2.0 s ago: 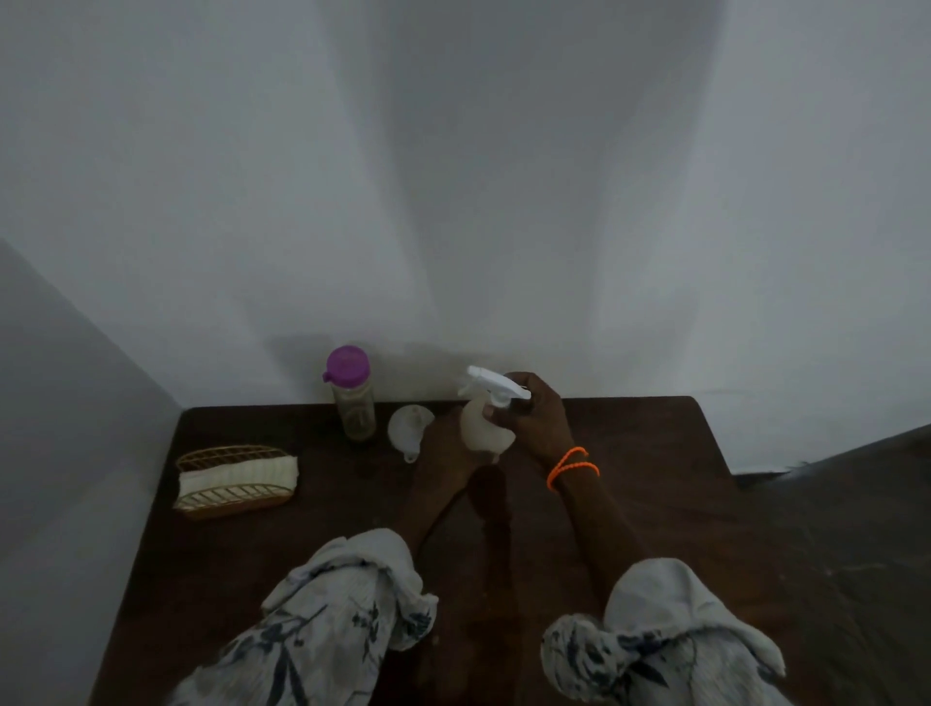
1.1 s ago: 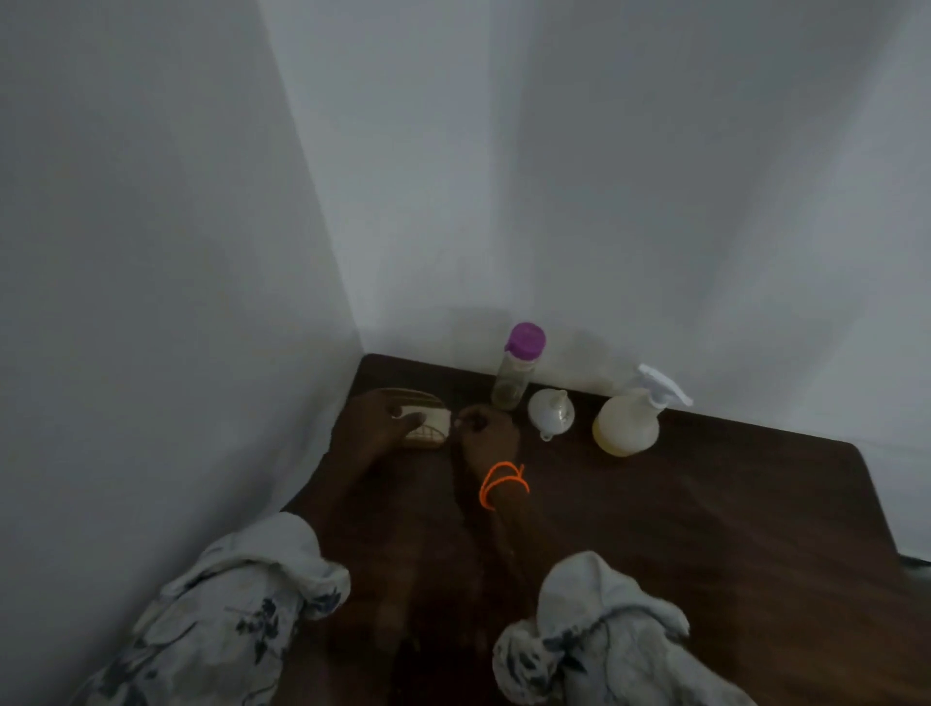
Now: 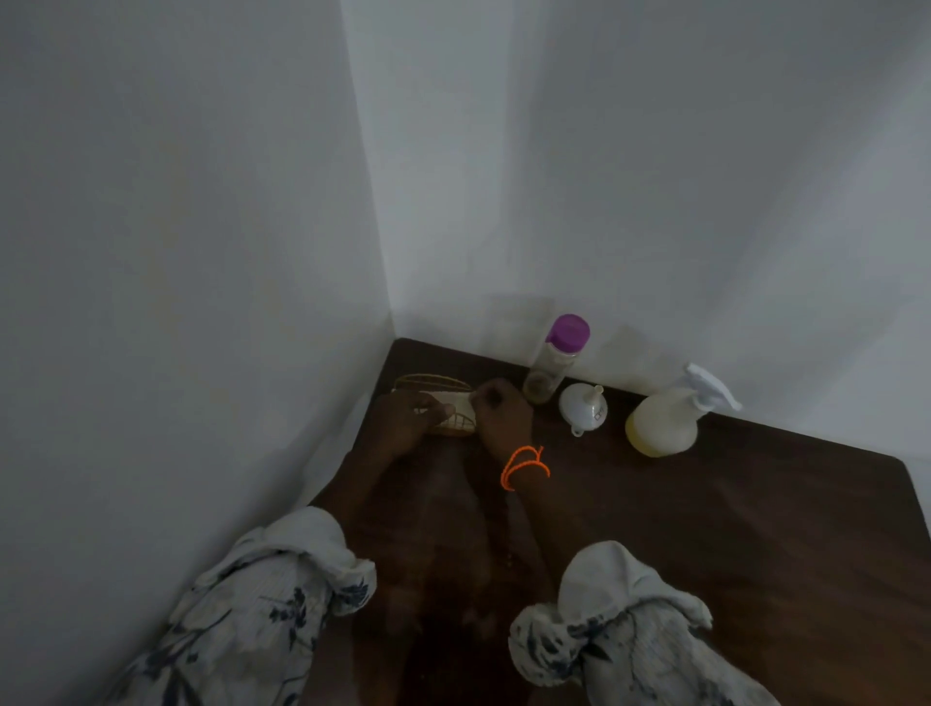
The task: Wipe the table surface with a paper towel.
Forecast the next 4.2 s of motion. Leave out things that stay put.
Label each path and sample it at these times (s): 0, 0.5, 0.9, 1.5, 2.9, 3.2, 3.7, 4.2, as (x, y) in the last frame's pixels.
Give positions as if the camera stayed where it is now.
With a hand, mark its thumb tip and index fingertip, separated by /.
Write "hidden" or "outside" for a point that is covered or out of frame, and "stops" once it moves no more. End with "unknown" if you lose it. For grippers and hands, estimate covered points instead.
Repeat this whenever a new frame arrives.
white paper towel: (454, 405) (493, 384) (552, 439) (556, 449) (530, 585) (555, 640) (596, 574) (603, 473)
left hand: (453, 408)/(440, 410) (487, 434)/(461, 369) (514, 439)/(514, 421) (526, 472)/(534, 448) (489, 692)/(505, 632) (530, 690)/(544, 627) (568, 597)/(580, 560) (578, 495)/(579, 472)
right hand: (477, 396)/(478, 396) (518, 367)/(520, 365) (574, 434)/(585, 422) (590, 474)/(588, 457) (530, 649)/(527, 609) (556, 700)/(549, 659) (590, 631)/(590, 593) (596, 512)/(591, 480)

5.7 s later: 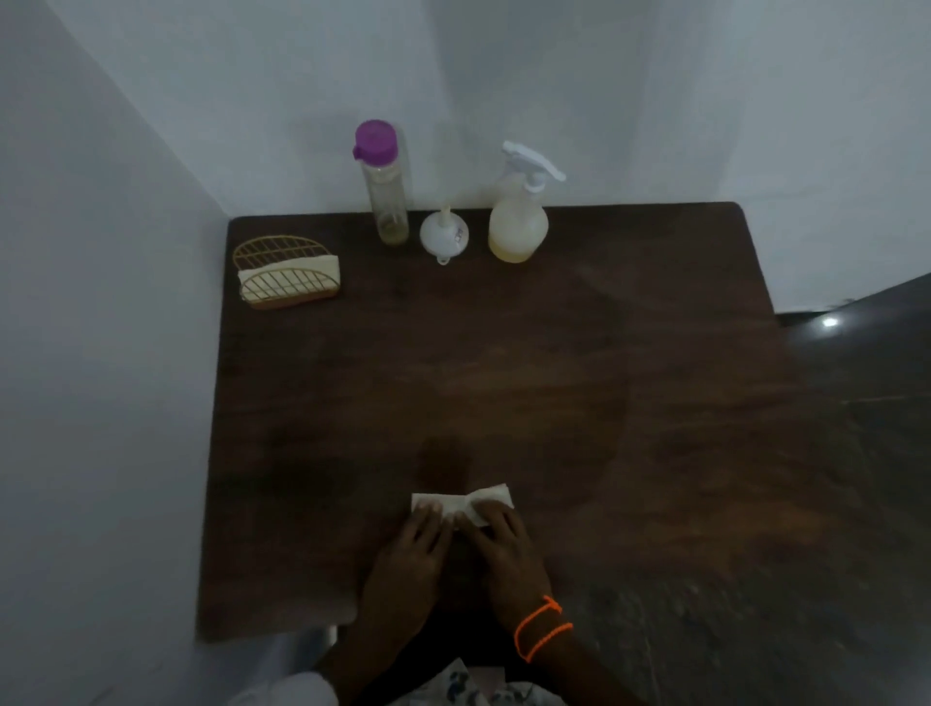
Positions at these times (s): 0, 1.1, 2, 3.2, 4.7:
white paper towel: (461, 505) (553, 278) (551, 480) (452, 290) (347, 386)
left hand: (429, 571)/(447, 532) (538, 311)/(529, 311) (520, 540)/(526, 519) (435, 313)/(432, 301) (340, 443)/(339, 428)
right hand: (472, 554)/(457, 521) (561, 304)/(554, 297) (564, 527)/(546, 494) (452, 325)/(445, 304) (353, 418)/(348, 401)

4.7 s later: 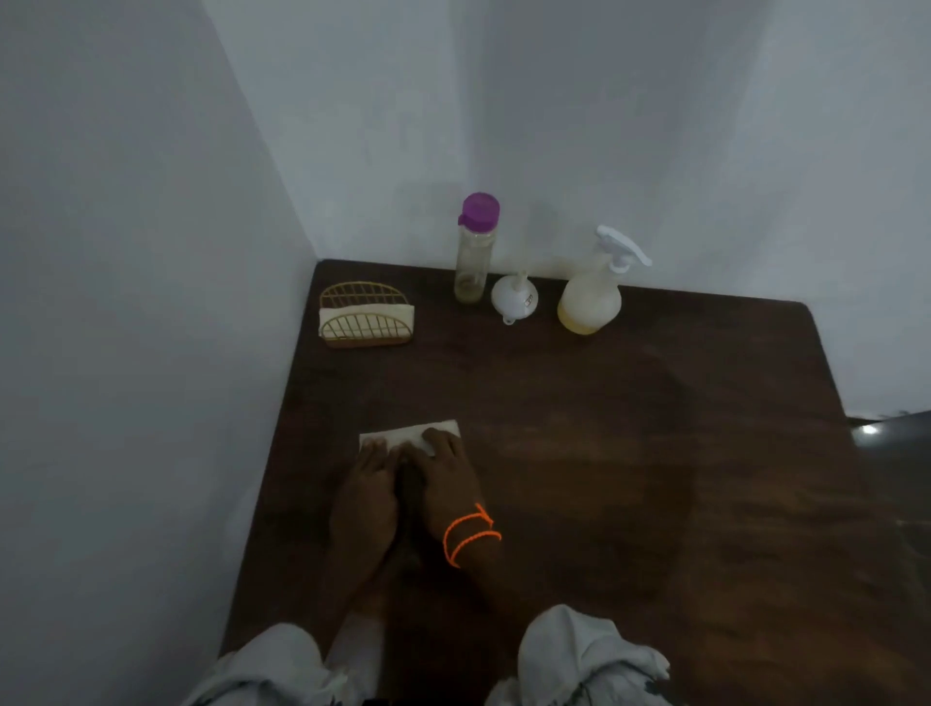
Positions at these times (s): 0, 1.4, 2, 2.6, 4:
white paper towel: (409, 435) (577, 338) (562, 388) (544, 522) (826, 486)
left hand: (394, 493)/(391, 476) (558, 347)/(554, 334) (544, 409)/(538, 385) (528, 541)/(526, 519) (829, 493)/(829, 472)
right hand: (413, 469)/(407, 450) (569, 370)/(564, 351) (557, 426)/(551, 408) (550, 558)/(539, 532) (831, 512)/(849, 479)

